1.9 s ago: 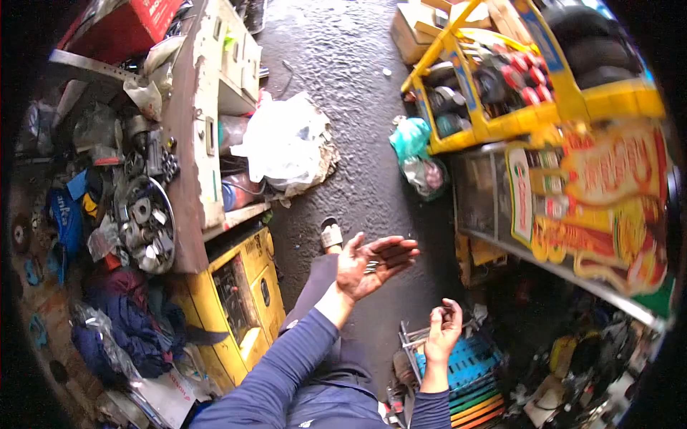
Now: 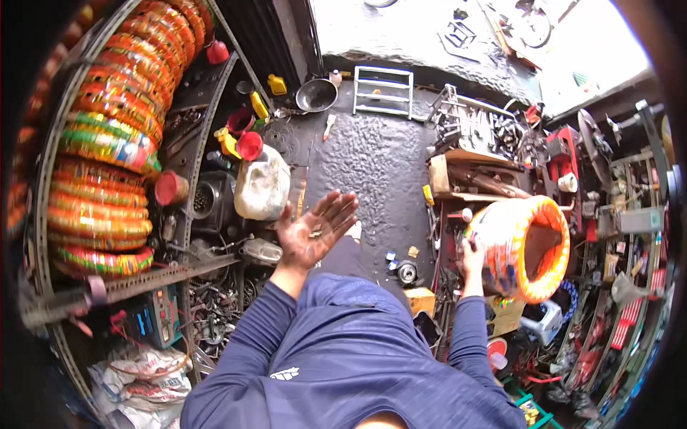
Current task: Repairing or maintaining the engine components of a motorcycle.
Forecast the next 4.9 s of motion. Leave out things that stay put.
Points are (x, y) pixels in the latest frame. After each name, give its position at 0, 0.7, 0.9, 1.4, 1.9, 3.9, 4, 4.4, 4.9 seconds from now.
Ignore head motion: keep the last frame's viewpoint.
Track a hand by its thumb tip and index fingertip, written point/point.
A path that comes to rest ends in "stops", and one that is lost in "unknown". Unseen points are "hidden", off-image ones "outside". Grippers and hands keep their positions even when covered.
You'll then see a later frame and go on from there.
bunch of small metal pins: (315, 233) (355, 57) (356, 33) (403, 9) (443, 31) outside outside outside outside
navy and white striped cloth: (505, 134) (505, 134) (505, 134) (505, 134) (498, 147) outside outside outside outside
left hand: (281, 218)/(331, 208) (332, 50)/(357, 47) (342, 24)/(362, 27) (398, 0)/(413, 9) (438, 26)/(449, 37) outside outside outside outside
right hand: (457, 247)/(458, 248) (464, 102)/(469, 103) (432, 61)/(438, 68) (499, 126)/(495, 154) (504, 155)/(507, 160) outside outside outside outside

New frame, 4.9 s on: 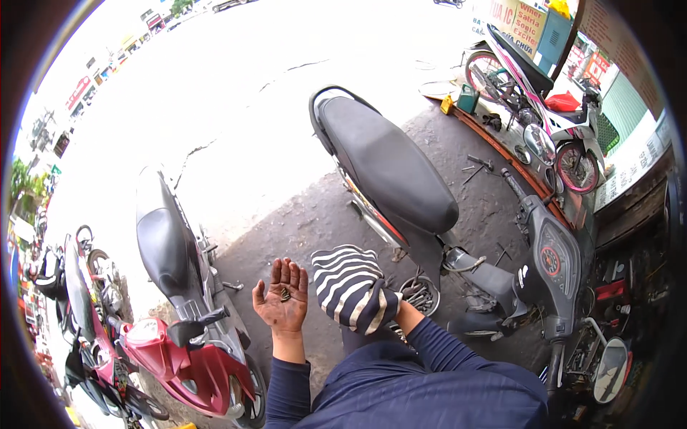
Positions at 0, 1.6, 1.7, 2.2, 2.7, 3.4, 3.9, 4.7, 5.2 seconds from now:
bunch of small metal pins: (283, 293) (388, 269) (387, 271) (378, 277) (370, 283) hidden hidden hidden (361, 298)
navy and white striped cloth: (352, 287) (393, 301) (388, 301) (389, 286) (378, 284) (376, 305) (368, 311) (364, 301) (365, 302)
left hand: (260, 282)/(277, 260) (397, 254)/(402, 272) (397, 259)/(402, 277) (380, 270)/(390, 286) (380, 262)/(388, 271) (392, 289)/(390, 297) (319, 268)/(321, 268) (355, 290)/(359, 290) (365, 281)/(373, 280)
right hand: (354, 299)/(350, 285) (388, 279)/(392, 279) (386, 280)/(393, 282) (384, 298)/(390, 288) (376, 284)/(384, 288) (367, 300)/(376, 304) (361, 290)/(371, 293) (367, 299)/(377, 301) (363, 297)/(373, 298)

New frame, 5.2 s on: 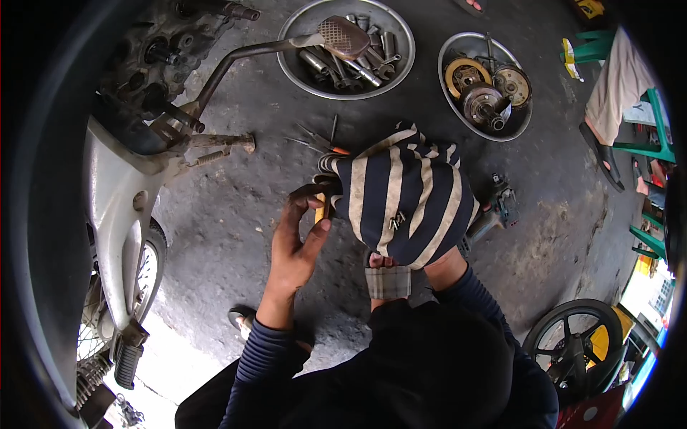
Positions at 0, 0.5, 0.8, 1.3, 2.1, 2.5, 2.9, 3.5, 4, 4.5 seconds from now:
bunch of small metal pins: (397, 221) (413, 203) (404, 202) (403, 197) (400, 188) (397, 200) (398, 202) (388, 198) (377, 193) (343, 202)
navy and white striped cloth: (403, 198) (381, 194) (389, 188) (405, 172) (395, 163) (378, 174) (387, 167) (398, 170) (429, 184) (433, 211)
left hand: (336, 223)/(325, 195) (280, 223)/(303, 204) (333, 257)/(326, 224) (423, 248)/(394, 215) (316, 215)/(315, 185) (289, 206)/(269, 170) (278, 204)/(236, 173) (399, 254)/(367, 180) (338, 155)/(380, 132) (288, 172)/(349, 122)
right hand: (389, 212)/(389, 179) (438, 181)/(408, 159) (457, 179)/(415, 151) (419, 185)/(398, 148) (385, 190)/(393, 142) (383, 194)/(389, 149) (384, 196)/(395, 145) (446, 164)/(403, 139) (416, 205)/(389, 178) (460, 195)/(452, 168)

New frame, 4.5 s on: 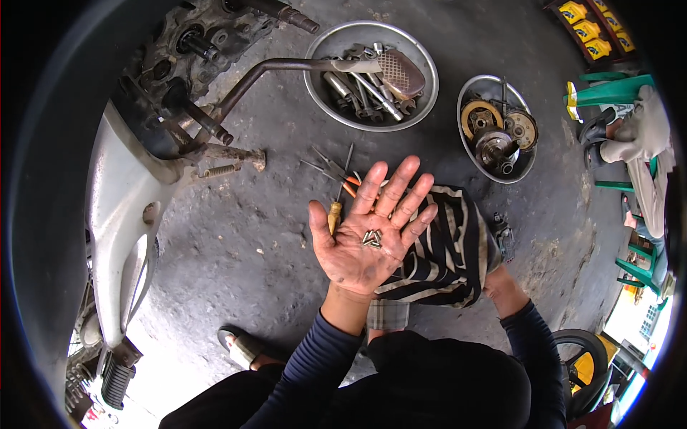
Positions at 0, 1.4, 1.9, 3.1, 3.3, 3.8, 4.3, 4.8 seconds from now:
bunch of small metal pins: (371, 238) (401, 228) (382, 234) (332, 259) (324, 263) (305, 273) (283, 280) (280, 274)
navy and white striped cloth: (445, 249) (470, 231) stops
left hand: (315, 200)/(386, 158) (331, 201)/(409, 155) (325, 198)/(403, 176) unknown
right hand: (471, 235)/(462, 207) (409, 252)/(412, 229) (453, 298)/(458, 289) (442, 328)/(439, 328) (443, 324)/(438, 319) (292, 92)/(283, 74) (188, 19)/(192, 23) (186, 17)/(189, 17)

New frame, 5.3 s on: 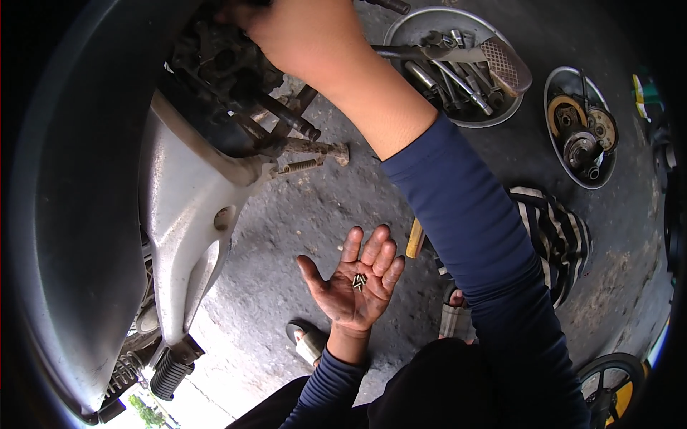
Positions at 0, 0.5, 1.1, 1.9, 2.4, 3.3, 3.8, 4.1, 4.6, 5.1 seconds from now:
bunch of small metal pins: (362, 273) (360, 266) (484, 258) (463, 260) (435, 265) (385, 263) (360, 263) (364, 267) (362, 270) (356, 268)
right hand: (243, 1)/outside (543, 383)/(445, 348) (499, 278)/(502, 251) (526, 330)/(530, 320) (527, 353)/(505, 347) (375, 100)/(362, 87) outside (231, 0)/outside outside outside

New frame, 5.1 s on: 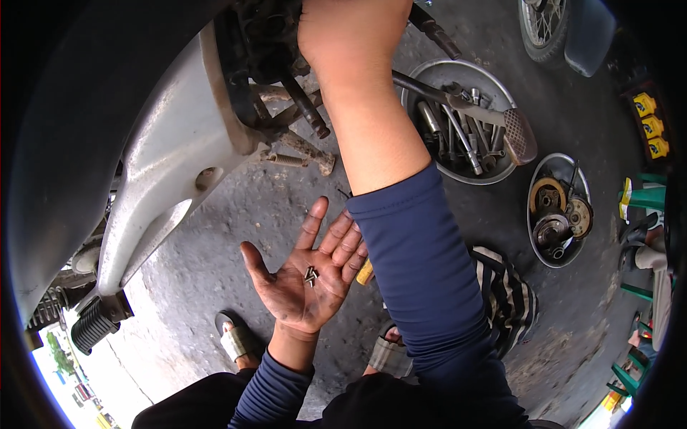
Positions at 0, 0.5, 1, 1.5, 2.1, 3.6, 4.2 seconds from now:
bunch of small metal pins: (311, 276) (316, 270) (402, 262) (423, 273) (388, 265) hidden (314, 283)
left hand: (236, 244)/(325, 201) (242, 234)/(333, 193) (326, 205)/(436, 175) (361, 213)/(467, 197) (329, 208)/(431, 192) unknown
right hand: outside outside (425, 299)/(431, 284) (434, 290)/(437, 274) (444, 404)/(422, 394) (438, 385)/(424, 379) outside

